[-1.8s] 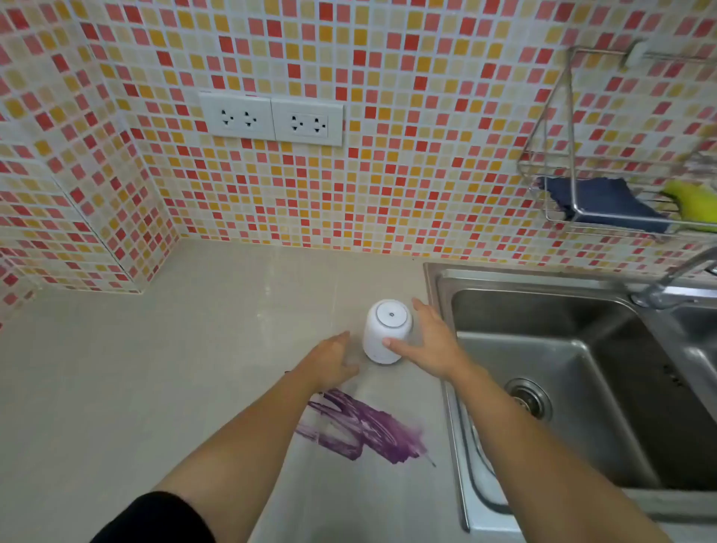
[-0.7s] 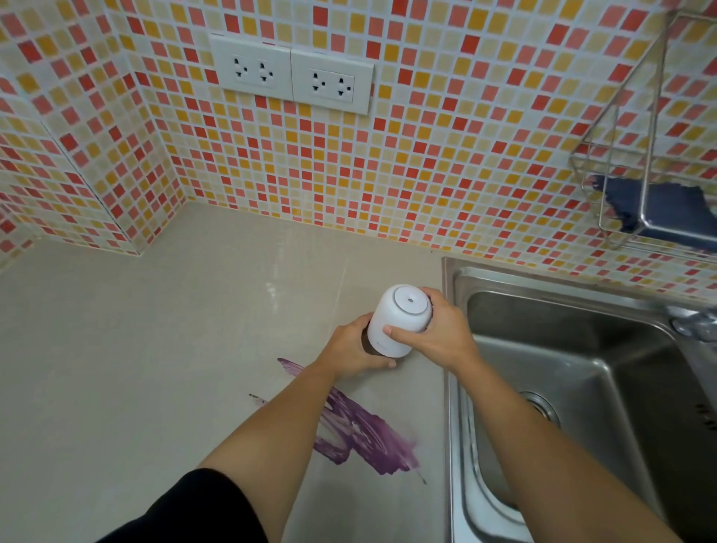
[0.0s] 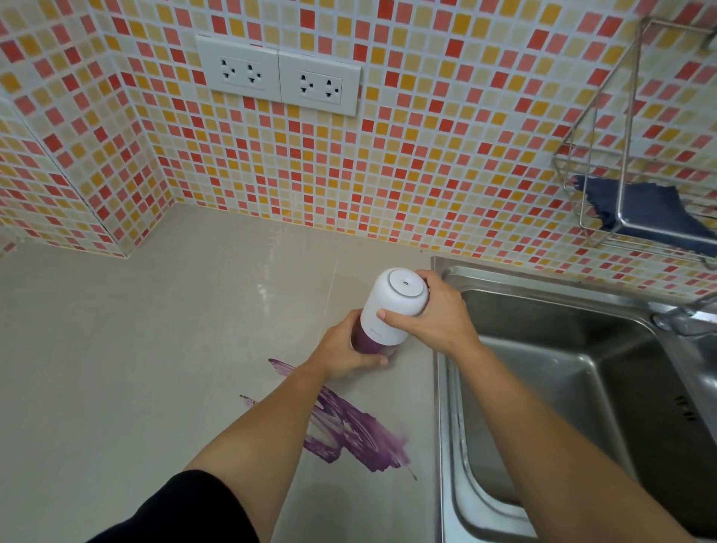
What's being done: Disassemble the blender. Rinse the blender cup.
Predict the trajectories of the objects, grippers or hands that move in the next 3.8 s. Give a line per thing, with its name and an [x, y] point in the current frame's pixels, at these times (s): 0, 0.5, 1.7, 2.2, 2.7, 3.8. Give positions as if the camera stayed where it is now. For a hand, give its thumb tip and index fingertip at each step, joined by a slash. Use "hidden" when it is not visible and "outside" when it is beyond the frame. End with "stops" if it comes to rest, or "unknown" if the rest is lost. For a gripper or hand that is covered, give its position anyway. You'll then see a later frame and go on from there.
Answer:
white blender motor base: [394, 306] [430, 298] [387, 338] [367, 337] stops
clear blender cup: [371, 340] [370, 324] [336, 274] [565, 265] [619, 364] [651, 342]
small white blending rod: hidden [388, 310] [389, 334] stops
chrome faucet handle: [677, 322] [677, 322] [677, 322] [677, 322] [677, 322] [707, 330]
left hand: [389, 363]/[372, 313] [377, 356]/[366, 309] [353, 303]/[336, 252] [581, 310]/[560, 244] [622, 394]/[606, 340] [666, 376]/[642, 328]
right hand: [380, 311]/[409, 273] [430, 298]/[446, 284] [382, 381]/[399, 325] [554, 353]/[567, 324] [695, 420]/[707, 394] [694, 371]/[694, 321]

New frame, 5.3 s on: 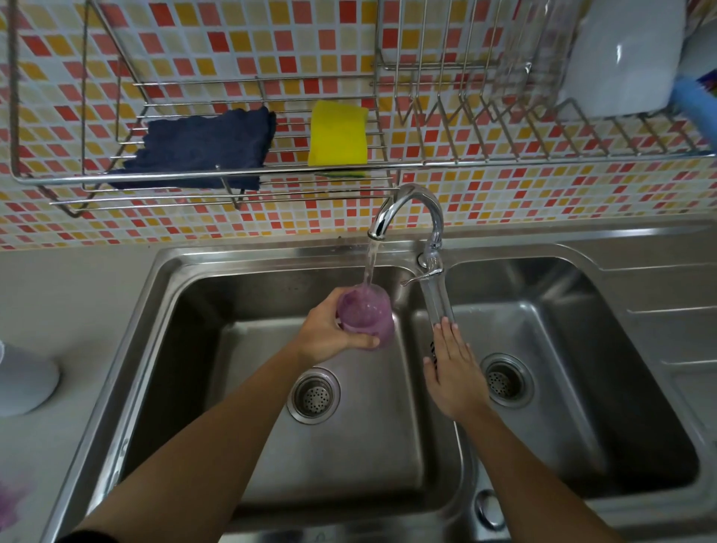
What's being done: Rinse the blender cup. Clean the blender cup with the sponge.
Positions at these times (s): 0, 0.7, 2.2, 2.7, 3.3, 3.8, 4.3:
clear blender cup: [365, 313] [359, 317] [344, 330] [312, 337] [299, 302] [234, 298] [223, 306]
yellow sponge with green scouring side: [338, 135] [338, 135] [338, 135] [338, 135] [338, 135] [323, 119] [274, 331]
left hand: [379, 346]/[365, 294] [369, 351]/[361, 299] [348, 367]/[345, 312] [302, 345]/[319, 300] [300, 337]/[300, 269] [244, 343]/[234, 248] [229, 353]/[222, 261]
right hand: [430, 356]/[439, 322] [433, 355]/[438, 321] [419, 343]/[434, 313] [422, 356]/[437, 331] [424, 236]/[432, 218] [299, 153]/[348, 99] [287, 370]/[247, 292]

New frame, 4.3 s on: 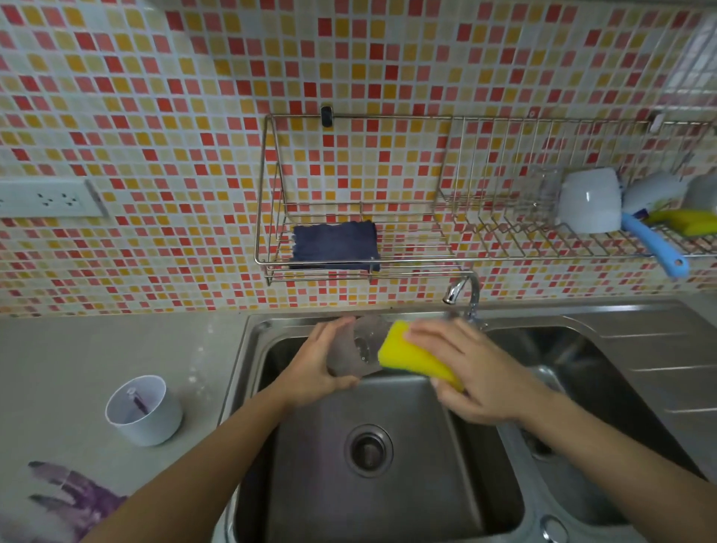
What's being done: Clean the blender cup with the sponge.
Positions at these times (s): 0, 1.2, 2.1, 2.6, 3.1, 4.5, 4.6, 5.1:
clear blender cup: [357, 346] [386, 370] [409, 375] [414, 374] [418, 377] [414, 381] [417, 379] [414, 394]
yellow sponge with green scouring side: [417, 354] [408, 393] [423, 385] [432, 397] [437, 392] [435, 380] [431, 389] [431, 397]
left hand: [362, 379]/[355, 316] [384, 405]/[375, 336] [411, 414]/[402, 342] [418, 406]/[398, 341] [418, 410]/[410, 344] [422, 414]/[412, 343] [423, 410]/[410, 345] [418, 426]/[416, 352]
right hand: [434, 374]/[406, 328] [440, 408]/[398, 396] [446, 412]/[442, 412] [438, 433]/[426, 403] [446, 428]/[432, 407] [451, 394]/[444, 397] [443, 419]/[435, 408] [455, 411]/[444, 415]

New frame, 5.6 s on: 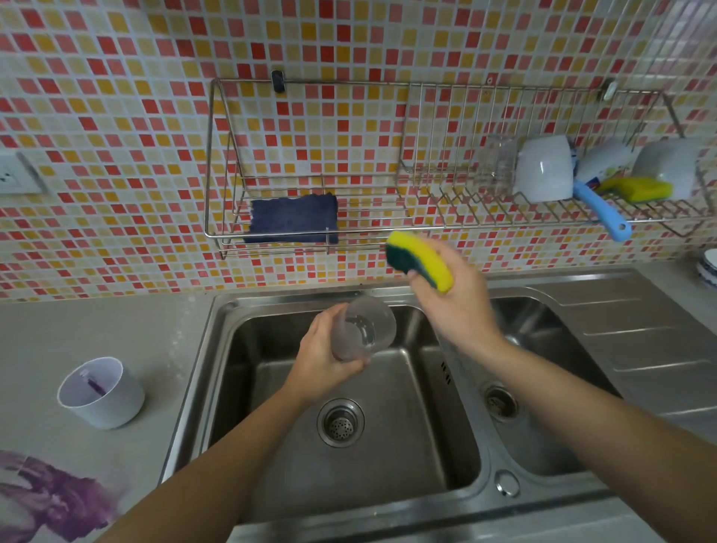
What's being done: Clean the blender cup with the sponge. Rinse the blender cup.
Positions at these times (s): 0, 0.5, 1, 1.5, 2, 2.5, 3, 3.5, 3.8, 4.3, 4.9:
clear blender cup: [363, 329] [332, 311] [347, 316] [390, 328] [401, 313] [411, 320] [402, 321] [402, 334] [399, 330] [395, 329] [402, 325]
yellow sponge with green scouring side: [419, 260] [352, 195] [364, 210] stops
left hand: [373, 360]/[348, 304] [348, 344]/[317, 286] [369, 355]/[346, 299] [415, 350]/[388, 318] [420, 333]/[393, 300] [426, 314]/[400, 304] [420, 312]/[397, 316] [414, 341]/[391, 315] [411, 341]/[389, 312] [403, 347]/[387, 312] [408, 343]/[396, 306]
right hand: [407, 274]/[404, 239] [355, 198]/[371, 181] [393, 174]/[391, 170] [466, 316]/[468, 300] [427, 337]/[416, 300] [442, 361]/[453, 336] [453, 362]/[456, 341] [452, 363]/[455, 342] [459, 344]/[457, 338] [439, 323]/[416, 305] [441, 296]/[435, 295]

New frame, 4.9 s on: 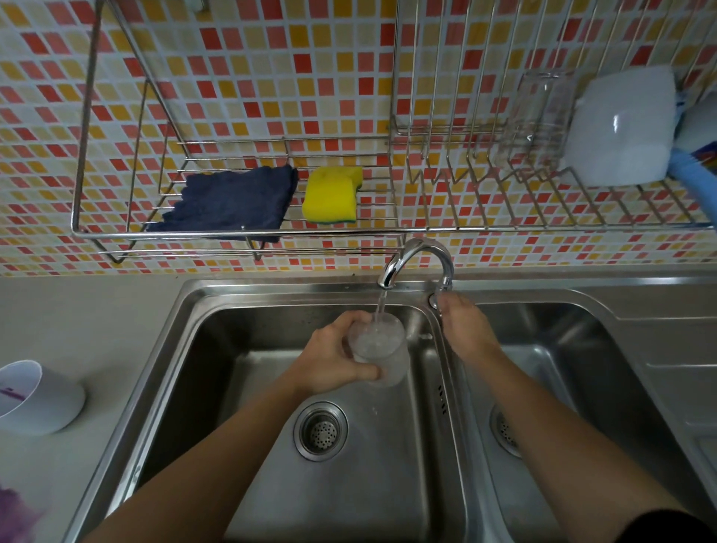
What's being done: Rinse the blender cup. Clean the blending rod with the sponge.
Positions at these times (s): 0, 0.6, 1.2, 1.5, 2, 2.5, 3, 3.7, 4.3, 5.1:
clear blender cup: [379, 349] [356, 377] [321, 349] [314, 367] [95, 321] outside outside outside stops
small white blending rod: [12, 393] [12, 393] [12, 393] [12, 393] [12, 393] [12, 393] [12, 393] [12, 395] [11, 394] [98, 349]
left hand: [382, 375]/[375, 321] [366, 408]/[356, 352] [321, 387]/[358, 344] [328, 397]/[306, 339] [67, 342]/[30, 283] outside outside outside/[18, 372] outside/[4, 372] [51, 322]/[51, 355]
right hand: [446, 303]/[440, 300] [433, 398]/[450, 366] [436, 401]/[451, 366] [406, 401]/[419, 365] [185, 411]/[219, 365] [105, 422]/[134, 382] [101, 420]/[136, 382] outside/[30, 357] outside/[36, 358] [151, 245]/[165, 225]

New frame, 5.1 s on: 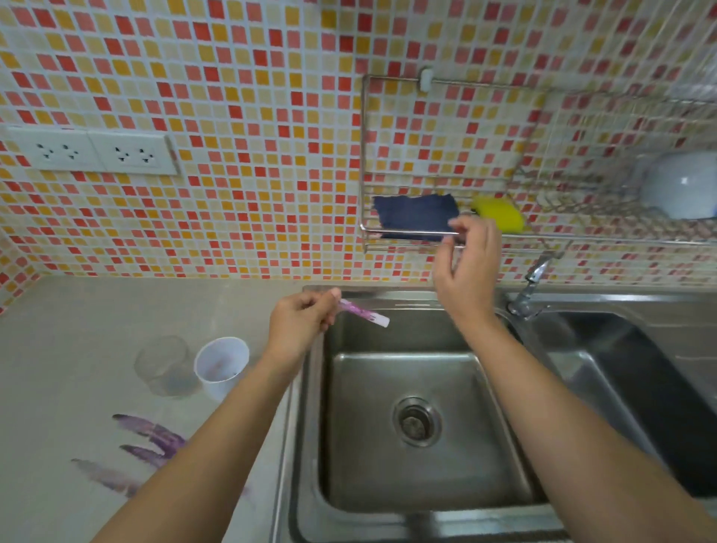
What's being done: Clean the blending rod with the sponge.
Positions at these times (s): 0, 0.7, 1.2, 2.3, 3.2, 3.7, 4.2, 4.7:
small white blending rod: [363, 312] [439, 298] [448, 284] [474, 343] [488, 339] [484, 341] stops
yellow sponge with green scouring side: [499, 214] [483, 208] [519, 183] [508, 324] [514, 324] [507, 328] [507, 328] [519, 326]
left hand: [337, 290]/[338, 314] [411, 283]/[418, 301] [426, 287]/[424, 285] [473, 344]/[485, 354] [486, 348]/[484, 337] [492, 344]/[486, 337] [484, 343]/[497, 349] [484, 344]/[493, 349]
right hand: [448, 235]/[451, 224] [486, 227]/[498, 188] [528, 203]/[539, 160] [519, 334]/[520, 298] [522, 334]/[519, 300] [523, 338]/[521, 304] [515, 341]/[517, 305] [524, 340]/[527, 303]

